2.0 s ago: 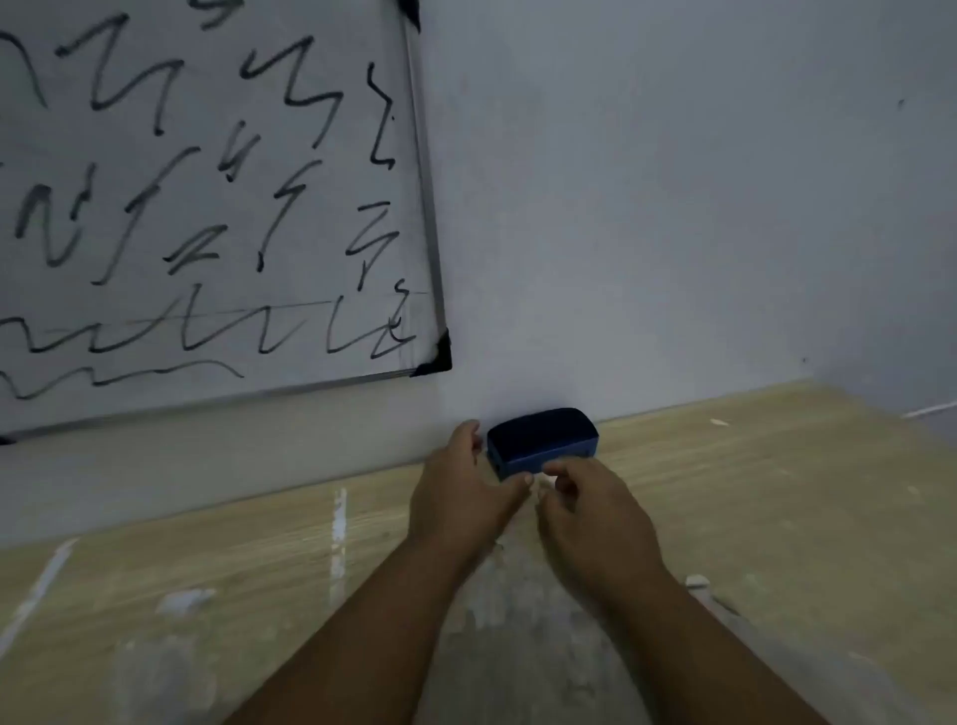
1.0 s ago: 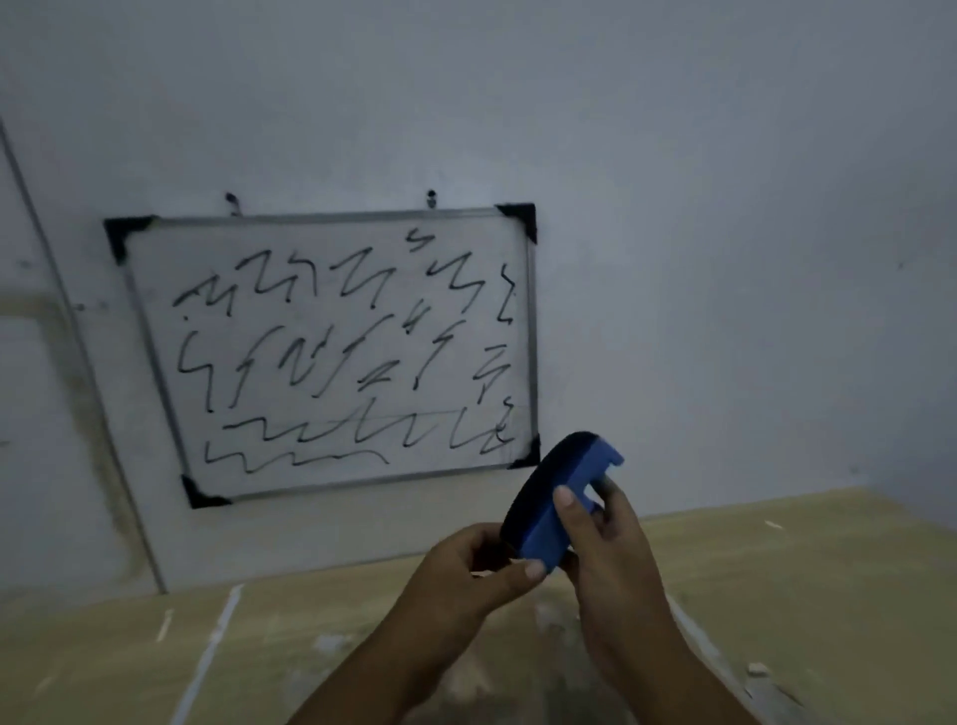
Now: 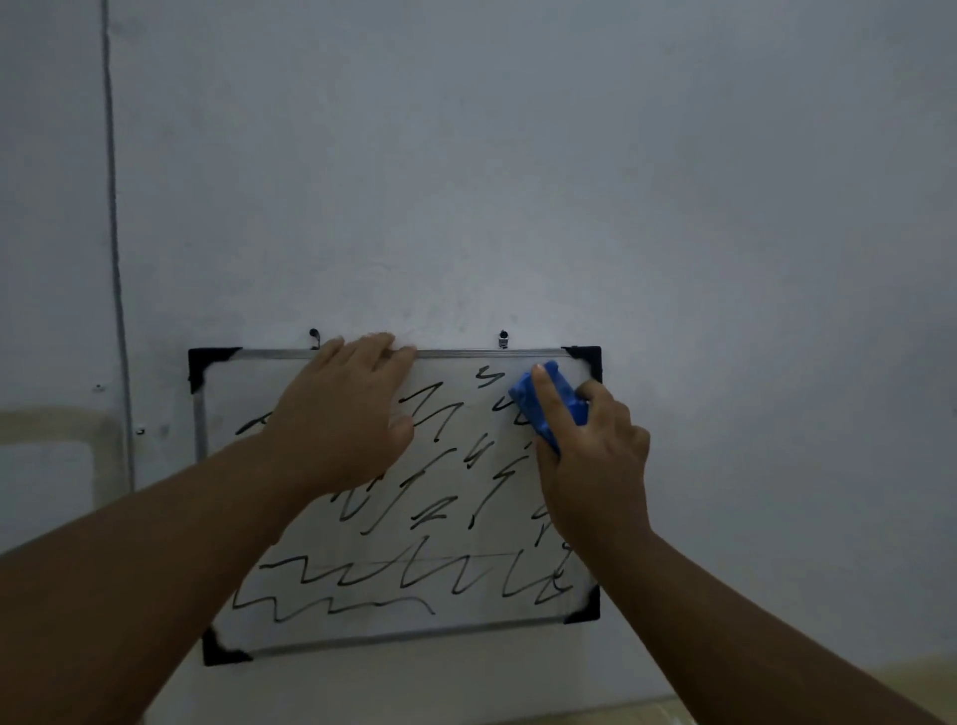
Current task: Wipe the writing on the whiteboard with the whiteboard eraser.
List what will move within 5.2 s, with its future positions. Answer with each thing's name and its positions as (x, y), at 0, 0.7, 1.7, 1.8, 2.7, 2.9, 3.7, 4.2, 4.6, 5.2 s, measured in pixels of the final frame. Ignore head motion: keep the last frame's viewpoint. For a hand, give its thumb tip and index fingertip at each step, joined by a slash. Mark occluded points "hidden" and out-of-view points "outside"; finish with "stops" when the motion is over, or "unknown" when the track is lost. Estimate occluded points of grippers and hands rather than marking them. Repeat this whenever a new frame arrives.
blue whiteboard eraser: (550, 407) (551, 422) (539, 424) (548, 412) (519, 418) (527, 401) (516, 389) (495, 406) (499, 393) (539, 393)
left hand: (417, 409)/(412, 332) (433, 438)/(408, 340) (430, 465)/(395, 334) (428, 466)/(395, 335) (422, 472)/(393, 333) (423, 479)/(393, 336) (374, 551)/(398, 372) (358, 547)/(386, 371) (387, 536)/(386, 360) (424, 526)/(396, 368)
right hand: (538, 438)/(547, 372) (551, 460)/(543, 393) (544, 461)/(530, 396) (551, 449)/(542, 382) (526, 460)/(508, 391) (528, 441)/(524, 371) (522, 430)/(507, 363) (506, 439)/(480, 377) (512, 426)/(483, 363) (546, 428)/(529, 365)

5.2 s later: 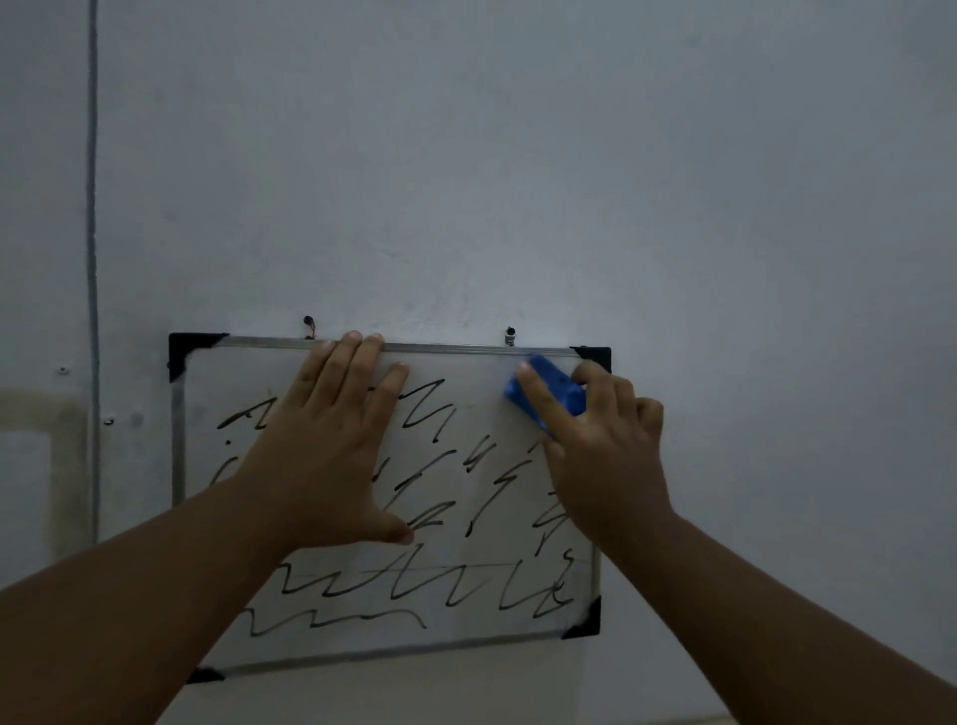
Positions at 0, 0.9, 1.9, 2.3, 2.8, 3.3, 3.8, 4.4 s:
blue whiteboard eraser: (547, 395) (603, 404) (600, 441) (610, 438) (579, 443) (531, 456) (501, 439) (465, 444)
left hand: (421, 535)/(395, 362) (532, 499)/(501, 353) (518, 502)/(500, 350) (508, 501)/(497, 357) (499, 506)/(486, 362) (415, 522)/(383, 353) (410, 514)/(369, 339) (405, 516)/(364, 337)
right hand: (554, 432)/(538, 363) (603, 439)/(600, 370) (609, 476)/(590, 415) (614, 471)/(597, 408) (586, 479)/(569, 416) (542, 502)/(518, 431) (514, 488)/(490, 412) (483, 494)/(452, 417)

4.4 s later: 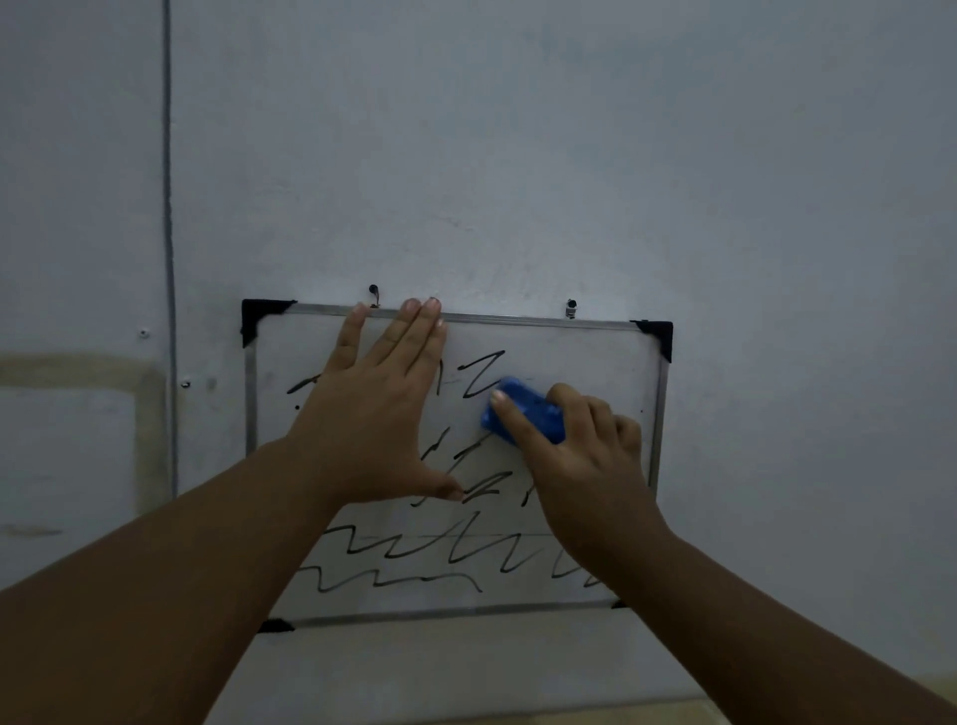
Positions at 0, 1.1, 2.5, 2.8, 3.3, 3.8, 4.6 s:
blue whiteboard eraser: (525, 416) (510, 397) (447, 395) (449, 387) (441, 399) (447, 379) (424, 379)
left hand: (472, 482)/(432, 307) (420, 478)/(361, 301) (322, 489)/(304, 300) (278, 506)/(295, 316) (263, 511)/(297, 319) stops
right hand: (540, 465)/(515, 388) (518, 444)/(500, 365) (467, 446)/(430, 366) (459, 433)/(435, 356) (456, 442)/(426, 367) (455, 423)/(432, 346) (437, 424)/(410, 346)

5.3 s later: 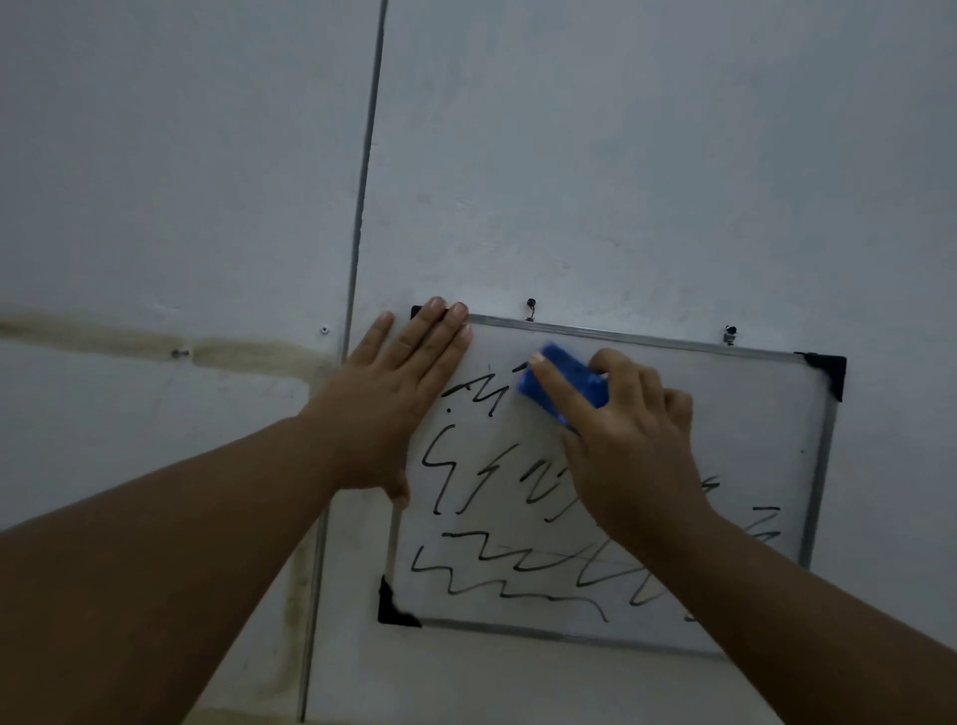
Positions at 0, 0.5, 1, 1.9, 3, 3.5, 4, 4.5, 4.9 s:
blue whiteboard eraser: (567, 389) (560, 395) (541, 402) (524, 421) (512, 386) (479, 420) (486, 422) (480, 382) (475, 402)
left hand: (417, 505)/(457, 320) (417, 505)/(457, 320) (417, 507)/(457, 322) (417, 512)/(418, 328) (417, 512)/(418, 329) (417, 511)/(415, 329) (415, 507)/(417, 329) (417, 509)/(408, 340) (418, 514)/(402, 348)
right hand: (570, 434)/(556, 357) (564, 443)/(552, 362) (559, 450)/(524, 370) (548, 468)/(518, 406) (529, 433)/(514, 365) (498, 469)/(479, 401) (516, 462)/(486, 398) (500, 433)/(483, 360) (495, 455)/(472, 383)

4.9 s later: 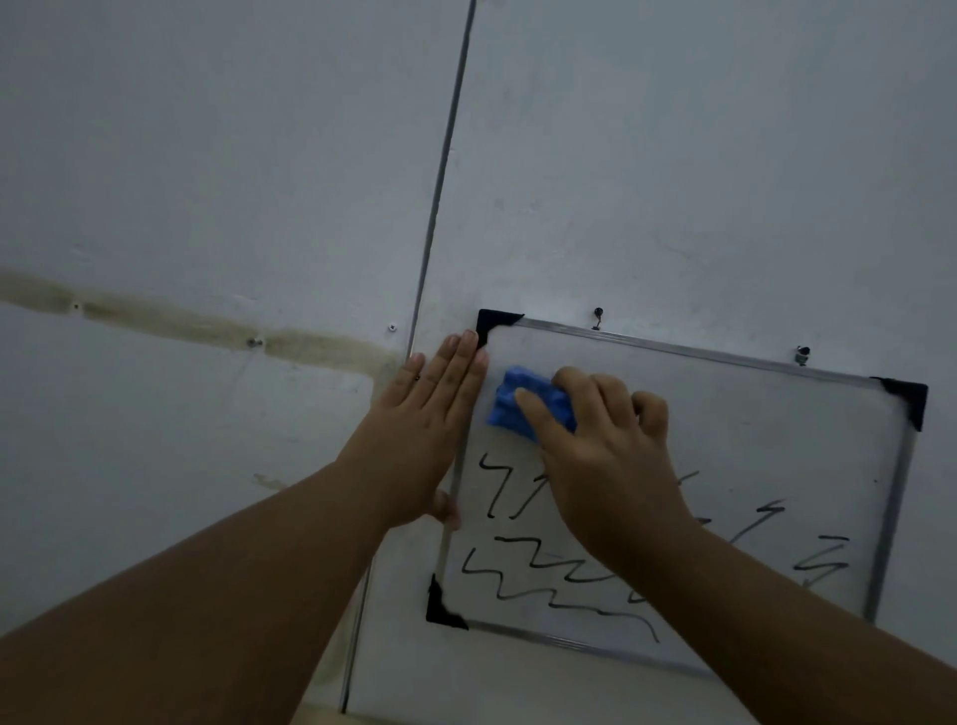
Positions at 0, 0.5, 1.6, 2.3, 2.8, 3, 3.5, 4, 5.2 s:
blue whiteboard eraser: (537, 407) (518, 478) (524, 512) (531, 497) (522, 469) (510, 503) (516, 474) (507, 503) (499, 576)
left hand: (471, 515)/(468, 349) (469, 518)/(470, 350) (471, 538)/(471, 355) (471, 545)/(472, 357) (465, 548)/(472, 361) (463, 549)/(470, 361) (460, 554)/(466, 374) (458, 566)/(460, 384) (452, 584)/(458, 400)
right hand: (553, 462)/(536, 388) (543, 531)/(511, 460) (551, 555)/(517, 490) (558, 537)/(528, 477) (546, 518)/(520, 452) (534, 552)/(503, 488) (537, 529)/(512, 458) (530, 558)/(506, 489) (526, 628)/(486, 568)

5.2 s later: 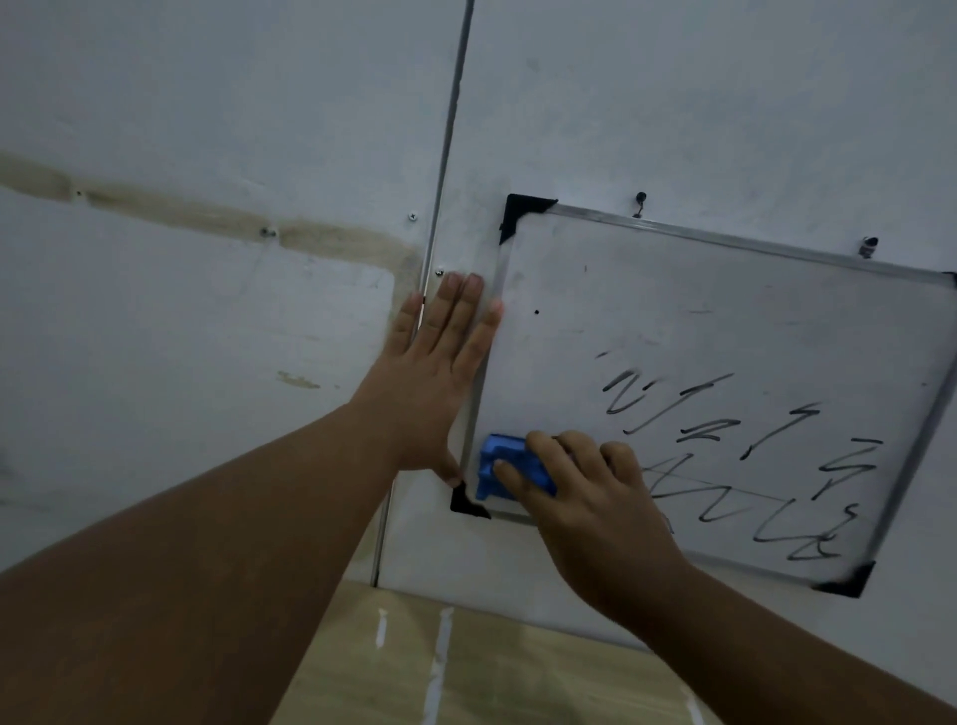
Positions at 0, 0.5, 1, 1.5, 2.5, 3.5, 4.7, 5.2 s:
blue whiteboard eraser: (522, 471) (535, 459) (530, 453) (546, 481) (588, 452) (632, 367) (616, 373) (658, 362)
left hand: (475, 477)/(483, 296) (475, 474)/(483, 300) (476, 476)/(481, 301) (475, 478)/(483, 304) (474, 483)/(484, 314) (506, 488)/(488, 314) (525, 477)/(521, 308) (553, 489)/(531, 311)
right hand: (546, 517)/(509, 462) (560, 499)/(532, 442) (551, 496)/(526, 441) (569, 523)/(537, 467) (605, 500)/(585, 439) (648, 411)/(635, 347) (642, 415)/(623, 348) (674, 407)/(664, 337)

